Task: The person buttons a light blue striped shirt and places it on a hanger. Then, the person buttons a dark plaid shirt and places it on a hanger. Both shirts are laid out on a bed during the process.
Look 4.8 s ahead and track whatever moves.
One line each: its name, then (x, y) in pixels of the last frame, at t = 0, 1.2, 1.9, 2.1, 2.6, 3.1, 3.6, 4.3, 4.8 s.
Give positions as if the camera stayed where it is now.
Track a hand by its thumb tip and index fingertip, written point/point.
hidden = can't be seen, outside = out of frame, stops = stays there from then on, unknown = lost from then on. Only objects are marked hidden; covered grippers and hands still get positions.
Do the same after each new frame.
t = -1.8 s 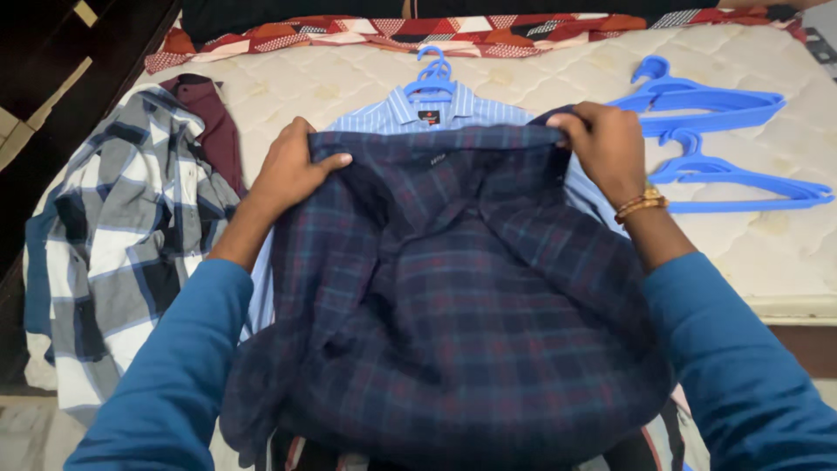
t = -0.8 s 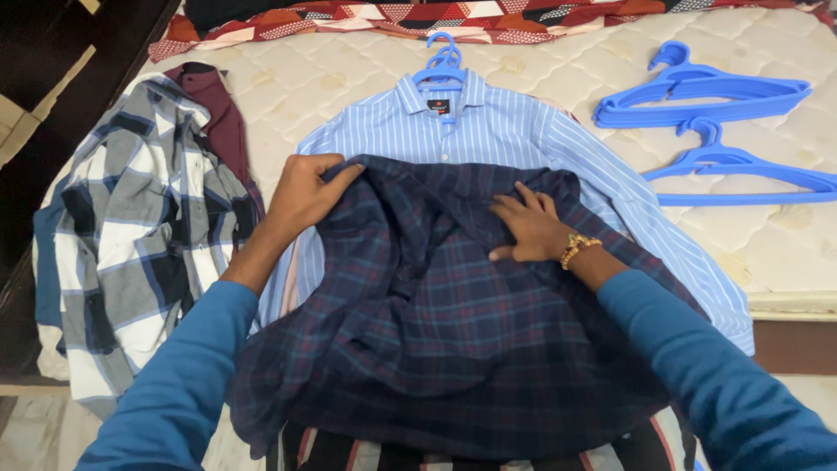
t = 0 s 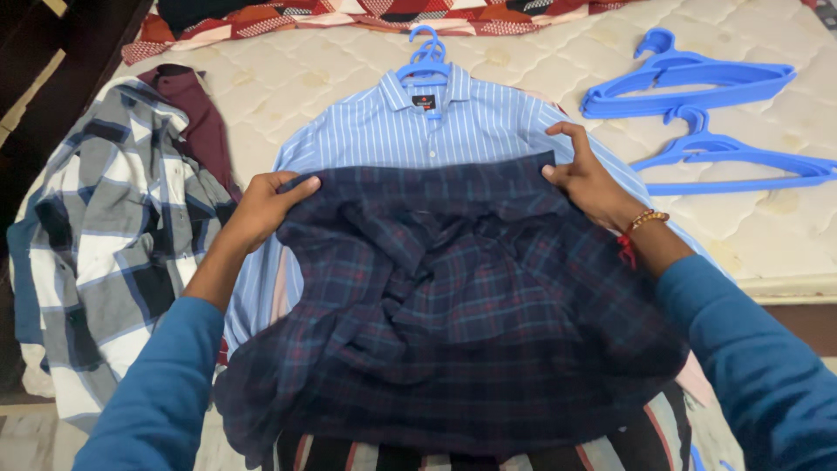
dark navy plaid shirt: (451, 304) (440, 284) (441, 245) (441, 240) (436, 253) (445, 261) (480, 278) (491, 259) (491, 249)
left hand: (315, 186)/(319, 190) (251, 183)/(256, 166) (331, 88)/(318, 89) (316, 125)/(294, 110) (284, 197)/(266, 198) (261, 272)/(239, 268) (485, 244)/(468, 220) (355, 278)/(348, 284) (346, 275)/(340, 274)
right hand: (545, 174)/(547, 145) (624, 128)/(615, 123) (500, 90)/(517, 72) (503, 123)/(520, 84) (474, 150)/(475, 118) (434, 220)/(429, 196) (448, 190)/(441, 189) (473, 197)/(486, 163) (376, 270)/(369, 259)

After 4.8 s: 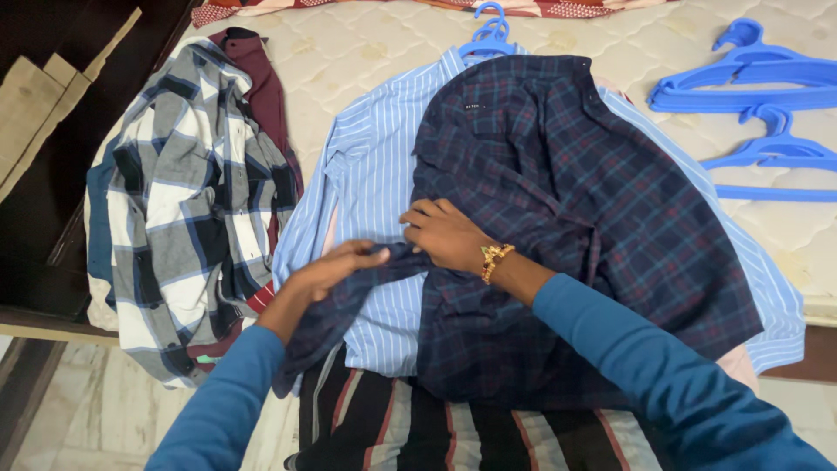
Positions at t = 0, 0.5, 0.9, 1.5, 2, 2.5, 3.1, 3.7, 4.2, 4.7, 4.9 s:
dark navy plaid shirt: (536, 242) (535, 240) (540, 237) (535, 255) (533, 257) (496, 241) (502, 239) (466, 242) (456, 234) (460, 228) (463, 230)
left hand: (386, 255)/(379, 254) (333, 233)/(317, 247) (284, 321)/(266, 313) (330, 268)/(309, 274) (425, 189)/(411, 191) (325, 113)/(313, 97) (436, 173)/(426, 143) (471, 206)/(468, 204) (538, 210)/(526, 237) (584, 197)/(564, 207) (592, 203)/(564, 214)
right hand: (417, 253)/(412, 241) (423, 210)/(412, 203) (439, 203)/(436, 198) (434, 213)/(439, 211) (500, 202)/(503, 202) (579, 176)/(583, 169) (663, 210)/(698, 220) (579, 254)/(596, 228) (629, 239)/(663, 247) (625, 219)/(640, 206) (635, 214)/(638, 211)

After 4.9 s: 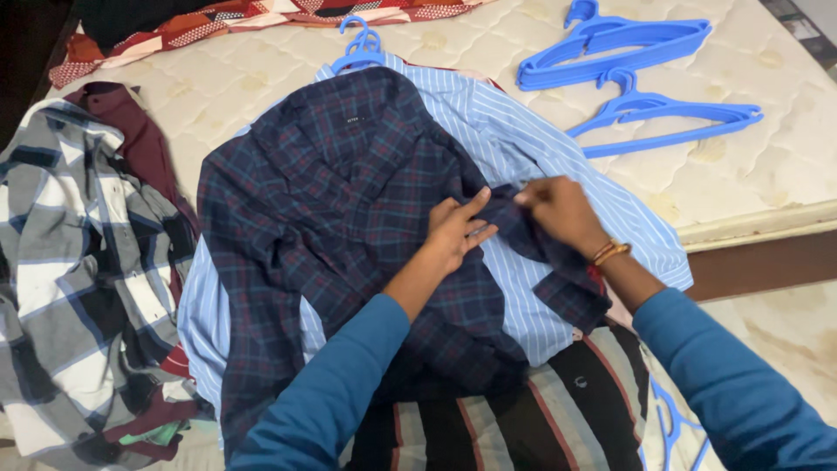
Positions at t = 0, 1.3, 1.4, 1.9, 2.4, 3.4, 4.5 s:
dark navy plaid shirt: (373, 242) (371, 239) (373, 239) (396, 251) (382, 265) (392, 249) (406, 252)
left hand: (486, 194)/(465, 209) (473, 169)/(466, 175) (490, 183)/(493, 193) (383, 208)/(368, 196) (435, 190)/(430, 202) (316, 253)/(324, 257) (363, 220)/(348, 189)
right hand: (524, 198)/(528, 194) (659, 263)/(655, 250) (680, 273)/(678, 268) (614, 213)/(628, 205) (415, 239)/(423, 230) (474, 242)/(477, 201) (516, 211)/(520, 174)

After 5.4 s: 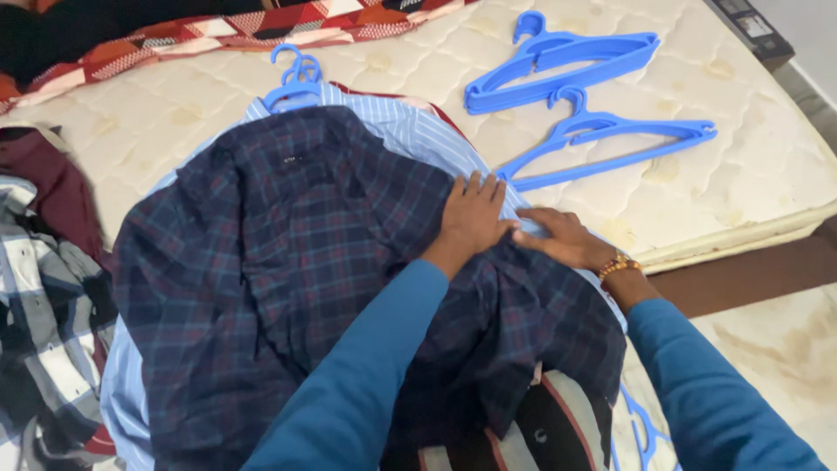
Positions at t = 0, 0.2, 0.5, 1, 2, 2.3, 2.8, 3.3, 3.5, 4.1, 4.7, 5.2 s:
dark navy plaid shirt: (340, 288) (338, 287) (341, 298) (341, 298) (341, 298) (341, 298) (341, 298) (341, 298) (341, 298) (341, 298) (344, 310) (361, 297)
blue plastic hanger: (594, 131) (594, 131) (594, 131) (593, 127) (602, 124) (612, 100) (454, 126) (402, 183) (384, 200) (411, 215) stops
left hand: (515, 221)/(500, 178) (512, 227)/(497, 187) (509, 229)/(489, 194) (498, 237)/(488, 197) (497, 238)/(483, 189) (467, 228)/(462, 190) (325, 209)/(352, 214) (309, 272)/(322, 261) (290, 279)/(300, 268) (209, 299)/(151, 278) (274, 314)/(269, 309) (281, 261)/(266, 257)
right hand: (513, 239)/(517, 212) (519, 230)/(532, 205) (531, 217)/(544, 197) (534, 187)/(526, 165) (554, 161)/(547, 157) (546, 152)/(538, 146) (404, 223)/(395, 211) (396, 269)/(374, 254) (423, 262)/(404, 252) (430, 260)/(423, 258) (425, 259)/(418, 255) (432, 263)/(421, 255)

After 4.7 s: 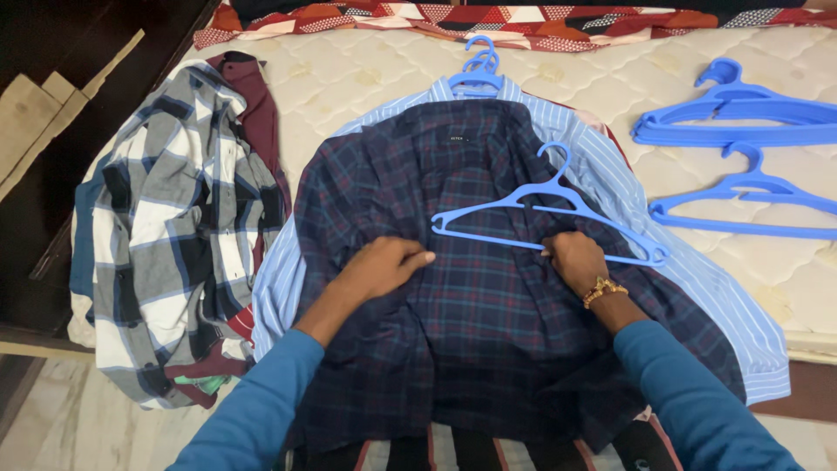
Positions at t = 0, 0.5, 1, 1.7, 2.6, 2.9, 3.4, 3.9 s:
blue plastic hanger: (549, 204) (551, 206) (550, 204) (550, 201) (530, 167) (519, 161) (467, 138) (470, 121)
left hand: (429, 254)/(420, 251) (418, 218)/(401, 213) (448, 270)/(452, 233) (414, 212)/(394, 194) (412, 197)/(401, 177) (396, 152)/(389, 141) (457, 196)/(464, 186) (436, 197)/(439, 176)
right hand: (552, 253)/(545, 247) (555, 258)/(545, 249) (549, 255)/(545, 250) (555, 253)/(551, 252) (539, 218)/(536, 217) (530, 215)/(525, 209) (466, 195)/(464, 183) (520, 162)/(523, 152)

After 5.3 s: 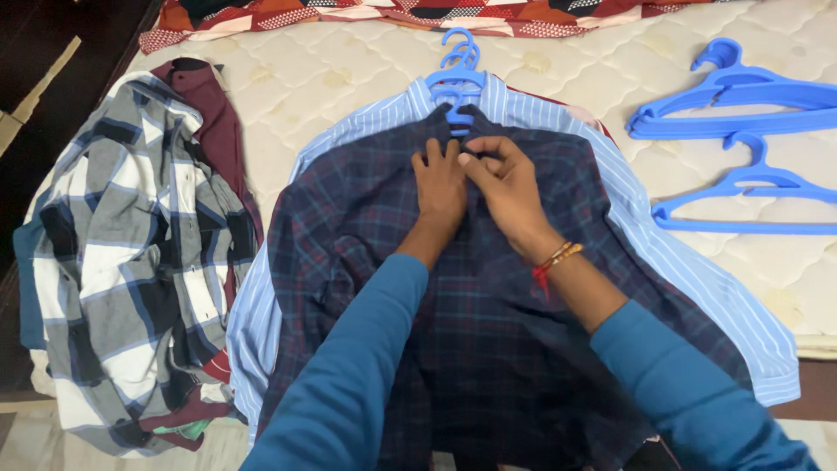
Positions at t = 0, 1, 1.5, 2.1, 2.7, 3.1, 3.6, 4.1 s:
dark navy plaid shirt: (464, 288) (459, 296) (469, 313) (468, 293) (465, 283) (470, 283) stops
left hand: (462, 169)/(461, 159) (418, 284)/(400, 284) (445, 301)/(422, 310) (445, 247)/(437, 250) (463, 184)/(454, 190) (464, 183)/(451, 182) (431, 198)/(423, 188) (427, 186)/(414, 174)
right hand: (463, 160)/(468, 149) (484, 313)/(509, 281) (515, 301)/(523, 303) (499, 241)/(495, 243) (477, 204)/(488, 213) (472, 215)/(475, 222) (476, 203)/(483, 206) (504, 170)/(504, 172)

